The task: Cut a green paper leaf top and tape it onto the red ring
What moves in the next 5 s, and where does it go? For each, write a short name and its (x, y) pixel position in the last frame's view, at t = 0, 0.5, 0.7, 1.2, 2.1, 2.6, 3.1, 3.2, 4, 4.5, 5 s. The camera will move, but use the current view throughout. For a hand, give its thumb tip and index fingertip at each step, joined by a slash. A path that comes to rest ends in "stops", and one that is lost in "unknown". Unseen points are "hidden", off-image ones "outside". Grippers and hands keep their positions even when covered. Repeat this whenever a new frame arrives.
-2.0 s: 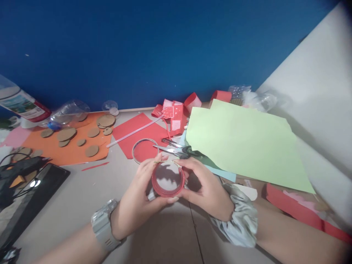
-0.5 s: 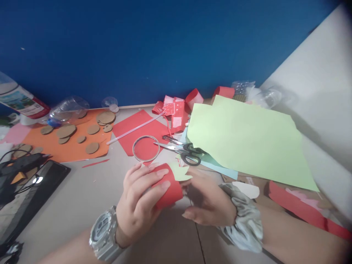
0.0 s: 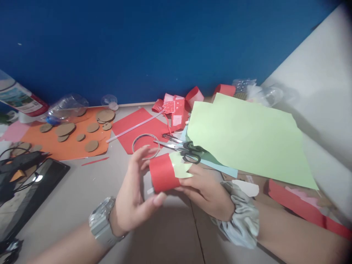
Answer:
red ring with green paper leaf: (164, 173) (164, 169) (166, 170) (166, 169) (171, 175) (169, 172) (166, 176) (165, 177) (173, 172) (174, 171) (174, 177)
left hand: (164, 193)/(154, 152) (170, 183)/(160, 154) (171, 183)/(163, 154) (171, 184)/(166, 156) (175, 191)/(171, 161) (172, 186)/(169, 160) (160, 169)/(167, 159) (168, 181)/(169, 161) (168, 179)/(176, 163) (167, 176)/(164, 148) (171, 187)/(165, 149)
right hand: (177, 187)/(170, 189) (182, 173)/(186, 179) (183, 174)/(190, 179) (184, 179)/(180, 175) (185, 180)/(179, 181) (183, 183)/(175, 182) (179, 184)/(179, 187) (178, 186)/(179, 188) (179, 182)/(189, 177) (181, 176)/(195, 175) (184, 180)/(196, 177)

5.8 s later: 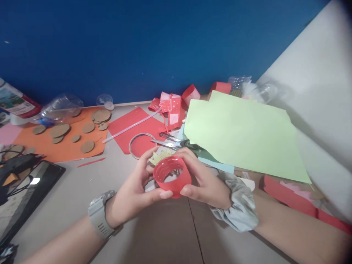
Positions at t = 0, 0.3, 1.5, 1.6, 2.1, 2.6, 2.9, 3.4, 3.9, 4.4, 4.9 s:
red ring with green paper leaf: (172, 175) (172, 173) (170, 173) (169, 172) (170, 172) (170, 173) (168, 176) (167, 174) (170, 165) (168, 170) (168, 170)
left hand: (172, 188)/(160, 148) (153, 171)/(158, 157) (151, 162)/(154, 162) (151, 161)/(154, 162) (151, 162)/(153, 161) (152, 164)/(152, 159) (152, 163)/(153, 159) (142, 156)/(142, 151) (170, 185)/(160, 154) (168, 179)/(164, 153) (164, 180)/(162, 152)
right hand: (179, 190)/(170, 163) (173, 191)/(169, 159) (167, 185)/(167, 158) (168, 185)/(167, 158) (167, 185)/(168, 158) (167, 186)/(167, 159) (167, 190)/(166, 162) (167, 187)/(166, 159) (174, 176)/(171, 143) (178, 174)/(167, 155) (178, 174)/(169, 149)

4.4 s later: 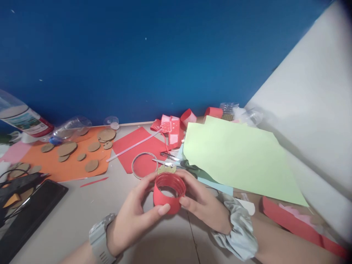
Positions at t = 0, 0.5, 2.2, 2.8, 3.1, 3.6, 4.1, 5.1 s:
red ring with green paper leaf: (169, 193) (170, 193) (147, 174) (117, 209) (123, 217) (135, 230) (143, 223) (157, 199)
small white tape backing strip: (153, 212) (153, 212) (153, 212) (155, 214) (153, 217) (161, 220) hidden hidden
left hand: (169, 202)/(166, 175) (166, 203)/(164, 174) (156, 184)/(144, 167) (118, 221)/(111, 194) (126, 232)/(120, 201) (135, 248)/(135, 209) (148, 240)/(146, 207) (153, 214)/(143, 179)
right hand: (179, 198)/(168, 177) (179, 198)/(170, 171) (177, 187)/(171, 177) (156, 215)/(157, 207) (156, 213)/(160, 213) (162, 210)/(173, 215) (160, 221)/(151, 206) (172, 190)/(171, 187)

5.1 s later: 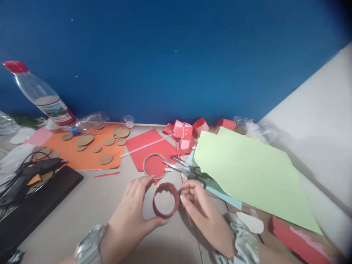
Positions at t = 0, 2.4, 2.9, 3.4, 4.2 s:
red ring with green paper leaf: (166, 200) (162, 192) (161, 191) (163, 203) (111, 186)
left hand: (161, 214)/(154, 179) (160, 201)/(148, 169) (164, 200)/(150, 169) (158, 204)/(147, 169) (110, 197)/(96, 170)

